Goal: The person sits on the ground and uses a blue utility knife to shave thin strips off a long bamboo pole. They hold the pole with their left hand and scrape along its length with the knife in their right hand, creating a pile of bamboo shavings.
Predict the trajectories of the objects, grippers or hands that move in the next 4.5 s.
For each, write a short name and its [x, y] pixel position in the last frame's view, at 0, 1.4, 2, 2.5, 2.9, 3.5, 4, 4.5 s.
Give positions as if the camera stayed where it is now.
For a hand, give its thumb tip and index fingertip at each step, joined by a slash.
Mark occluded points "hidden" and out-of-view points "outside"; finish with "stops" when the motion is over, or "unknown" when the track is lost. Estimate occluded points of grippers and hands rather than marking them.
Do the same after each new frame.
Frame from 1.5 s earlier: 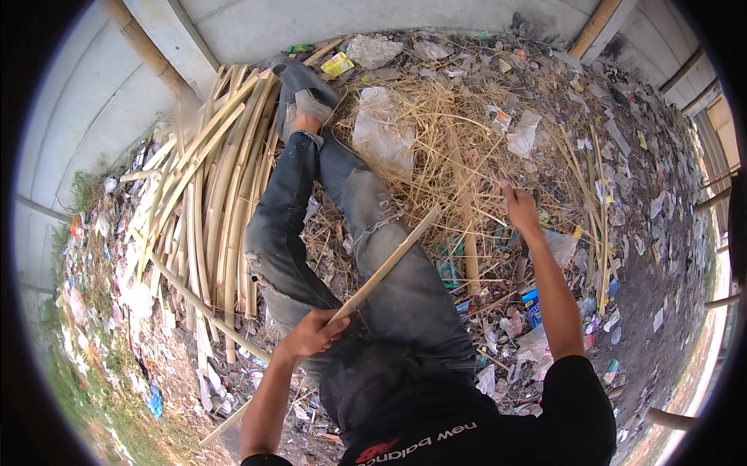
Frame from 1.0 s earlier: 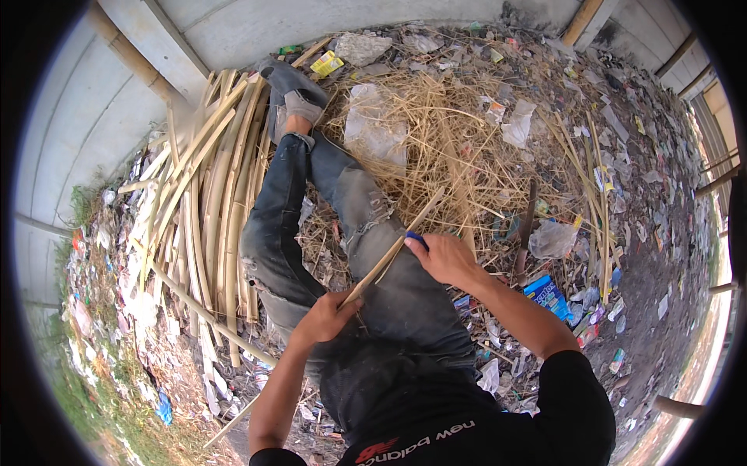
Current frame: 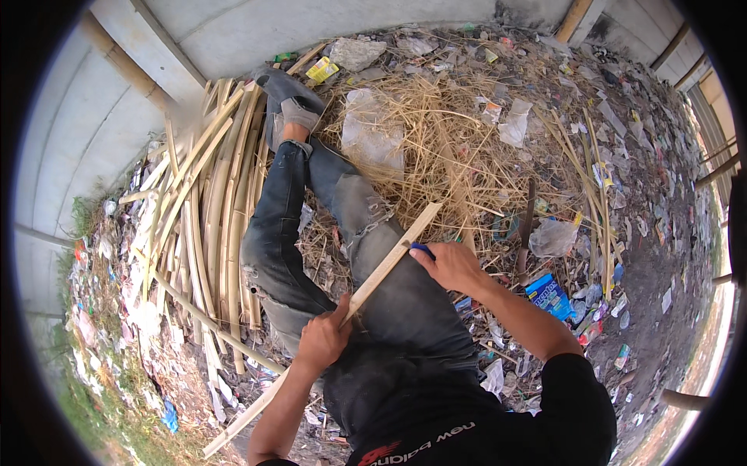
long flat bamboo strip: [336, 327] [335, 316] [349, 299] [355, 298] [344, 325] [308, 385] [353, 304] [354, 306]
blue utility knife: [420, 248] [432, 228] [435, 230] [404, 259] [401, 266] [485, 203] [417, 249] [394, 274]
left hand: [347, 323]/[344, 294] [374, 296]/[359, 270] [376, 287]/[360, 261] [388, 273]/[375, 249] [366, 312]/[350, 286] [329, 385]/[316, 363] [372, 286]/[369, 282] [376, 287]/[370, 275]
right hand: [415, 252]/[436, 257] [434, 227]/[450, 239] [428, 236]/[435, 234] [397, 265]/[420, 273] [392, 267]/[414, 273] [476, 200]/[483, 221] [410, 253]/[428, 263] [388, 281]/[412, 286]

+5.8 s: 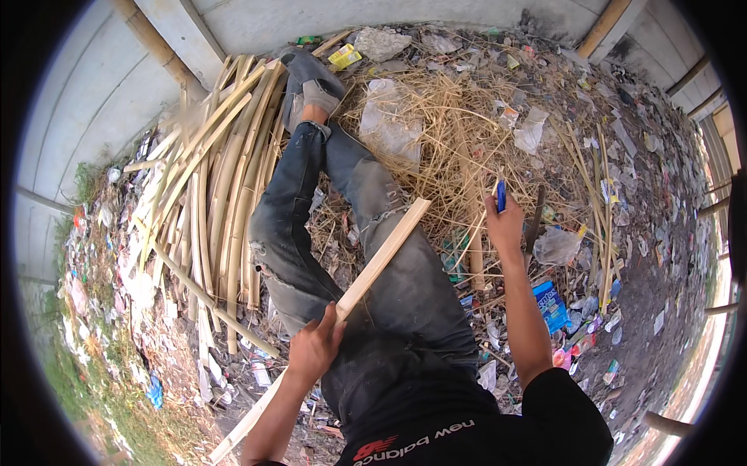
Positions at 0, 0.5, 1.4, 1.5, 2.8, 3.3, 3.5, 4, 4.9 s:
long flat bamboo strip: [329, 326] [356, 296] [319, 348] [327, 342] [334, 323] [336, 320] [350, 306] [357, 294] [358, 291]
blue utility knife: [501, 195] [415, 253] [509, 190] [506, 186] [434, 228] [429, 231] [407, 247] [411, 241] [431, 214]
left hand: [341, 327]/[331, 304] [386, 277]/[373, 257] [333, 349]/[325, 329] [339, 339]/[331, 322] [346, 312]/[343, 307] [352, 307]/[353, 304] [367, 293]/[366, 288] [354, 315]/[345, 286] [351, 307]/[345, 299]
right hand: [483, 196]/[492, 201] [411, 259]/[428, 265] [503, 187]/[506, 208] [503, 183]/[504, 200] [431, 224]/[437, 241] [422, 228]/[429, 247] [402, 247]/[416, 262] [409, 240]/[417, 255] [427, 210]/[437, 227]

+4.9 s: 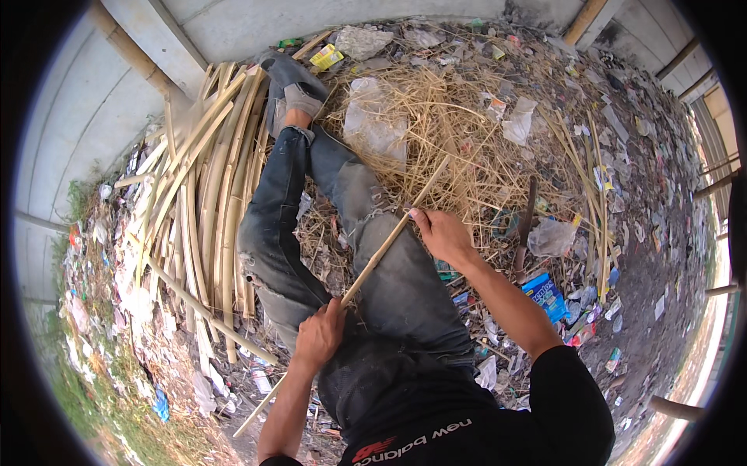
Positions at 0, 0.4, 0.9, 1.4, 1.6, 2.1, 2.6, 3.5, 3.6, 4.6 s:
blue utility knife: [419, 213] [408, 229] [408, 230] [408, 228] [413, 225] [407, 234] [406, 241] [410, 242] [411, 241] [421, 237]
left hand: [343, 312]/[337, 303] [353, 305]/[345, 296] [356, 301]/[347, 293] [356, 299]/[349, 291] [356, 298]/[349, 289] [352, 301]/[349, 292] [353, 301]/[350, 291] [351, 299]/[349, 290] [351, 298]/[349, 289] [361, 291]/[355, 276]
right hand: [414, 209]/[426, 225] [403, 222]/[412, 235] [401, 229]/[411, 246] [400, 226]/[415, 248] [403, 224]/[418, 248] [397, 233]/[416, 254] [390, 247]/[416, 258] [396, 268]/[425, 260] [397, 268]/[425, 260] [391, 255]/[414, 263]

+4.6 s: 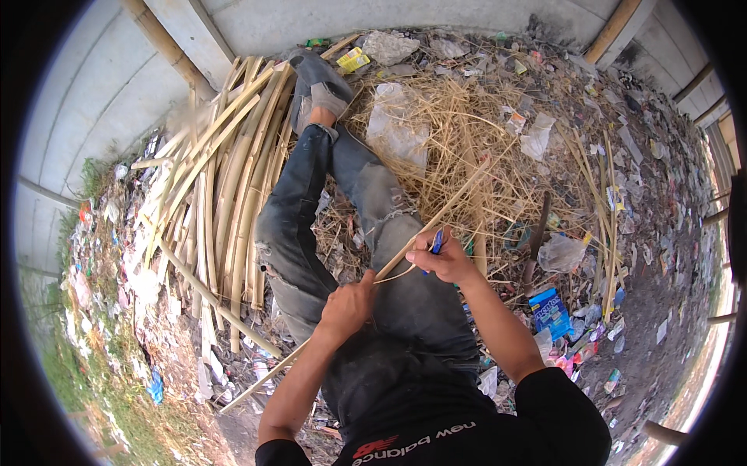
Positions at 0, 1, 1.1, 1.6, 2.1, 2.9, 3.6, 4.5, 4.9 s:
long flat bamboo strip: [371, 284] [336, 252] [356, 268] [372, 292] [344, 324] [355, 312] [353, 305] stops
blue utility knife: [438, 241] [559, 216] [516, 213] [418, 272] [446, 241] [442, 237] [456, 209] [442, 222] [449, 212]
left hand: [373, 290]/[369, 275] [324, 254]/[325, 258] [353, 265]/[349, 267] [375, 286]/[366, 293] [345, 322]/[336, 320] [359, 305]/[350, 320] [343, 309]/[336, 326] [337, 303]/[348, 321] [340, 303]/[344, 325]
right hand: [407, 256]/[429, 266] [539, 213]/[539, 220] [511, 220]/[509, 226] [412, 278]/[427, 279] [440, 244]/[447, 253] [440, 237]/[451, 249] [446, 221]/[457, 227] [427, 232]/[442, 241] [435, 221]/[451, 236]

